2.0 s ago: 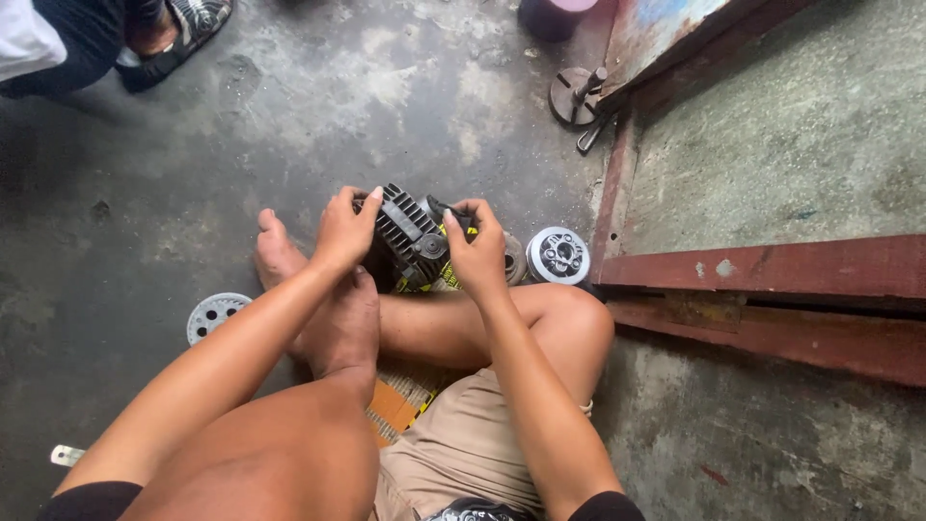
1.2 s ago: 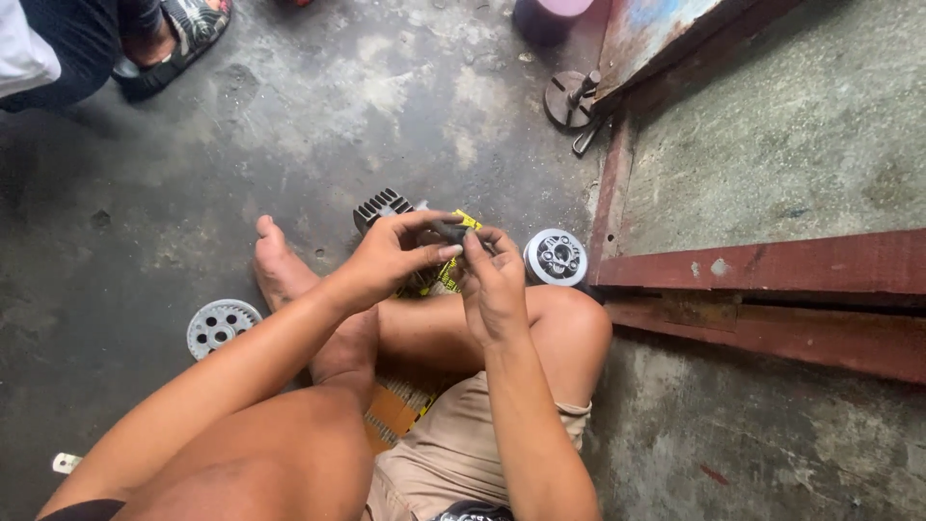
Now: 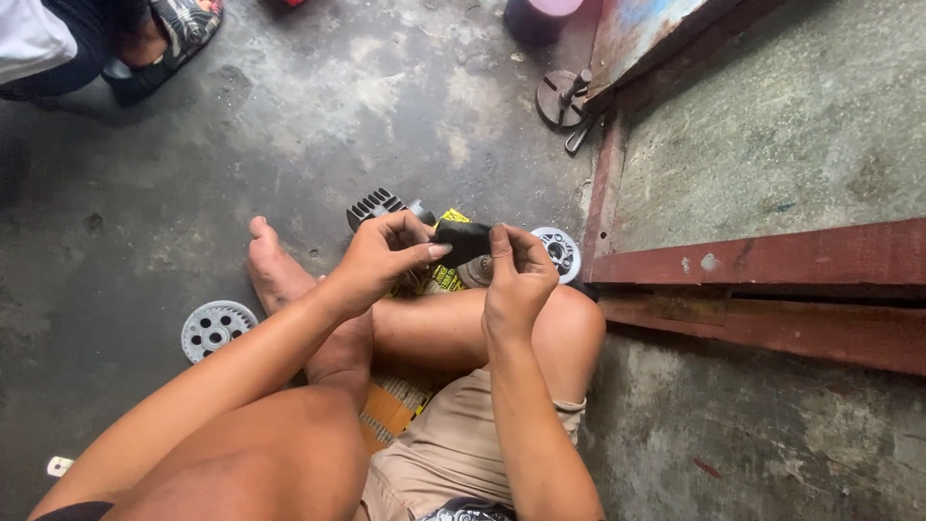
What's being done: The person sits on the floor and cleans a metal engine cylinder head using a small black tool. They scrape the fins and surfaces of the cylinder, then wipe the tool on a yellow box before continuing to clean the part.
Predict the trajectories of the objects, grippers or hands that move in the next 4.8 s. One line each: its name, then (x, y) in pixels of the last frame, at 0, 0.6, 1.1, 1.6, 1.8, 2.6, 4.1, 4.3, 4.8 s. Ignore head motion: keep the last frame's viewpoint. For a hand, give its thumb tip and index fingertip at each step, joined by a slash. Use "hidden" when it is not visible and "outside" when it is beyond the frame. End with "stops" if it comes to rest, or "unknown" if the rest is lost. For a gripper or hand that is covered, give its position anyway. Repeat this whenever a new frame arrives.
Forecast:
black sandpaper piece: (462, 242) (449, 243) (438, 247) (434, 248) (435, 250) (450, 240) (468, 248) (465, 251) (466, 228)
left hand: (441, 253)/(426, 248) (432, 239)/(427, 235) (439, 241)/(429, 246) (436, 237)/(428, 242) (438, 241)/(428, 246) (428, 232)/(423, 237) (433, 235)/(431, 240) (442, 257)/(437, 238) (434, 240)/(427, 242)
right hand: (496, 228)/(499, 228) (489, 226)/(512, 221) (418, 264)/(441, 248) (448, 253)/(440, 250) (439, 257)/(439, 246) (491, 232)/(478, 239) (525, 208)/(504, 224) (499, 209)/(485, 230) (500, 162)/(488, 184)

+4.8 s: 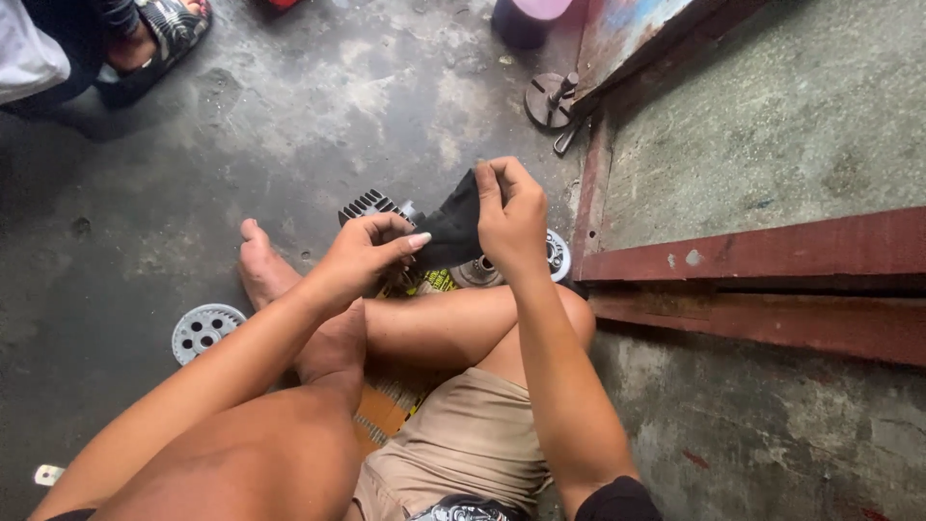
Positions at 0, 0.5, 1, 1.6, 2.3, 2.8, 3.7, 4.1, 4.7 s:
black sandpaper piece: (454, 229) (468, 237) (481, 221) (476, 241) (468, 254) (468, 256) (447, 240) (447, 236) (440, 233)
left hand: (423, 241)/(416, 243) (433, 253)/(429, 256) (413, 228)/(415, 237) (393, 218)/(403, 230) (444, 259)/(441, 242) (433, 249)/(431, 253) (431, 238)/(427, 243) (428, 235)/(419, 227) (424, 255)/(426, 226)
right hand: (486, 163)/(474, 184) (472, 192)/(483, 194) (493, 184)/(505, 183) (477, 199)/(485, 200) (449, 233)/(454, 225) (453, 220)/(459, 214) (456, 243)/(475, 184) (461, 234)/(472, 212) (447, 254)/(448, 222)

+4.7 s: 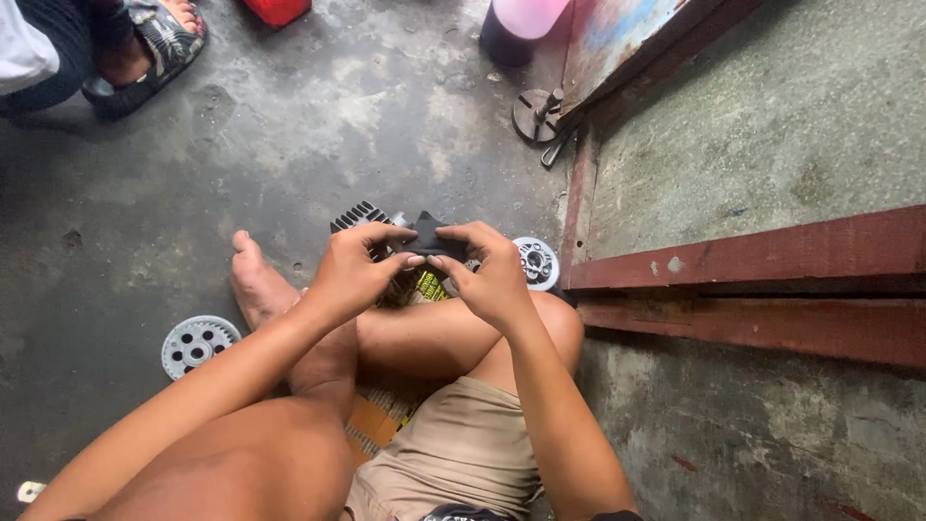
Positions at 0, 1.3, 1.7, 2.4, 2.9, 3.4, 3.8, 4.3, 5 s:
black sandpaper piece: (430, 242) (434, 256) (436, 261) (423, 265) (420, 267) (428, 256) (431, 259) (426, 261) (413, 260)
left hand: (414, 263)/(416, 235) (422, 264)/(418, 245) (422, 262)/(414, 259) (409, 250)/(403, 249) (409, 244)/(400, 246) (408, 248)/(404, 248) (415, 252)/(410, 246) (400, 250)/(400, 235) (395, 239)/(393, 236)
right hand: (436, 262)/(438, 231) (445, 262)/(443, 249) (436, 262)/(438, 249) (449, 247)/(442, 260) (426, 257)/(423, 252) (422, 244)/(421, 242) (418, 262)/(421, 245) (451, 276)/(429, 258) (442, 267)/(404, 267)

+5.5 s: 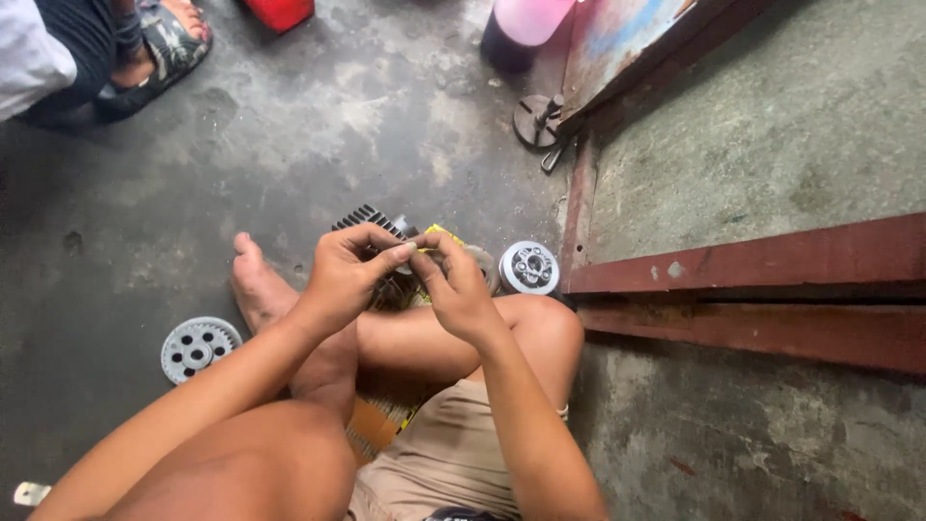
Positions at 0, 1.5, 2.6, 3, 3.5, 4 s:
left hand: (409, 251)/(404, 249) (412, 241)/(410, 246) (401, 241)/(395, 256) (404, 244)/(396, 253) (400, 241)/(397, 240) (395, 235)/(393, 235)
right hand: (415, 255)/(407, 249) (424, 261)/(421, 263) (417, 269)/(401, 262) (421, 270)/(407, 264) (418, 263)/(412, 256) (410, 247)/(402, 257)

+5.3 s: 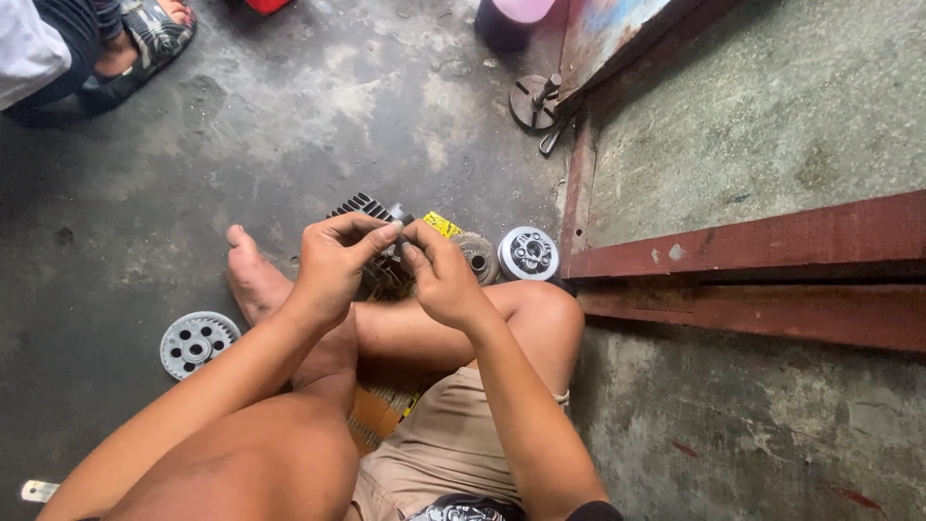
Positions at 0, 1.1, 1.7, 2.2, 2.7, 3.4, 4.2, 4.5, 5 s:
black sandpaper piece: (402, 243) (407, 256) (411, 256) (423, 257) (413, 250) (410, 253) (440, 232) (429, 236) (426, 226)
left hand: (400, 227)/(395, 228) (395, 249)/(389, 247) (395, 248)/(387, 245) (410, 239)/(409, 237) (390, 222)/(392, 230) (385, 214)/(382, 233) (345, 212)/(364, 220) (356, 200)/(321, 229) (347, 205)/(319, 235)
right hand: (411, 245)/(398, 254) (407, 259)/(396, 262) (402, 256)/(391, 259) (412, 246)/(402, 250) (397, 239)/(385, 246) (390, 244)/(383, 252) (435, 222)/(427, 230) (424, 230)/(415, 234) (427, 219)/(415, 227)

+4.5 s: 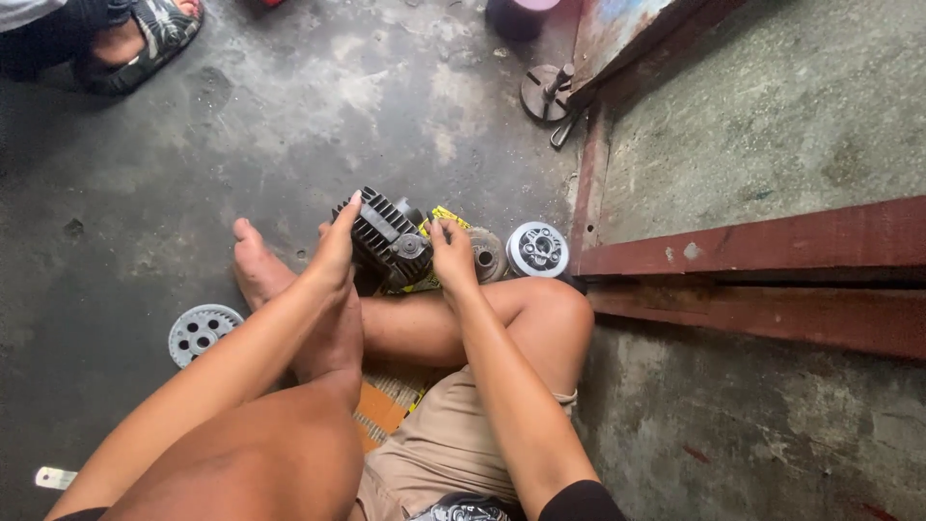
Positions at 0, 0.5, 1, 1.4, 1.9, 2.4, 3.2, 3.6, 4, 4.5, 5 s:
finned metal cylinder head: (386, 236) (384, 235) (380, 233) (377, 232) (341, 234) (325, 318) (344, 317) (347, 312) stops
black sandpaper piece: (440, 229) (437, 219) (425, 203) (425, 202) (416, 267) (375, 359) (407, 339) (405, 330) (396, 309) (392, 295) (394, 299)
left hand: (366, 191)/(331, 220) (358, 197)/(329, 226) (361, 218)/(345, 238) (366, 220)/(356, 238) (315, 192)/(336, 180) (312, 292)/(328, 269) (358, 286)/(357, 275) (362, 281)/(356, 270) (362, 278)/(353, 267) stops
right hand: (435, 223)/(426, 227) (438, 212)/(426, 220) (422, 198)/(414, 208) (426, 200)/(417, 209) (410, 266)/(393, 272) (379, 369)/(365, 365) (393, 329)/(392, 330) (390, 321)/(393, 321) (390, 308)/(393, 306) (387, 302)/(393, 298) (392, 302)/(389, 292)

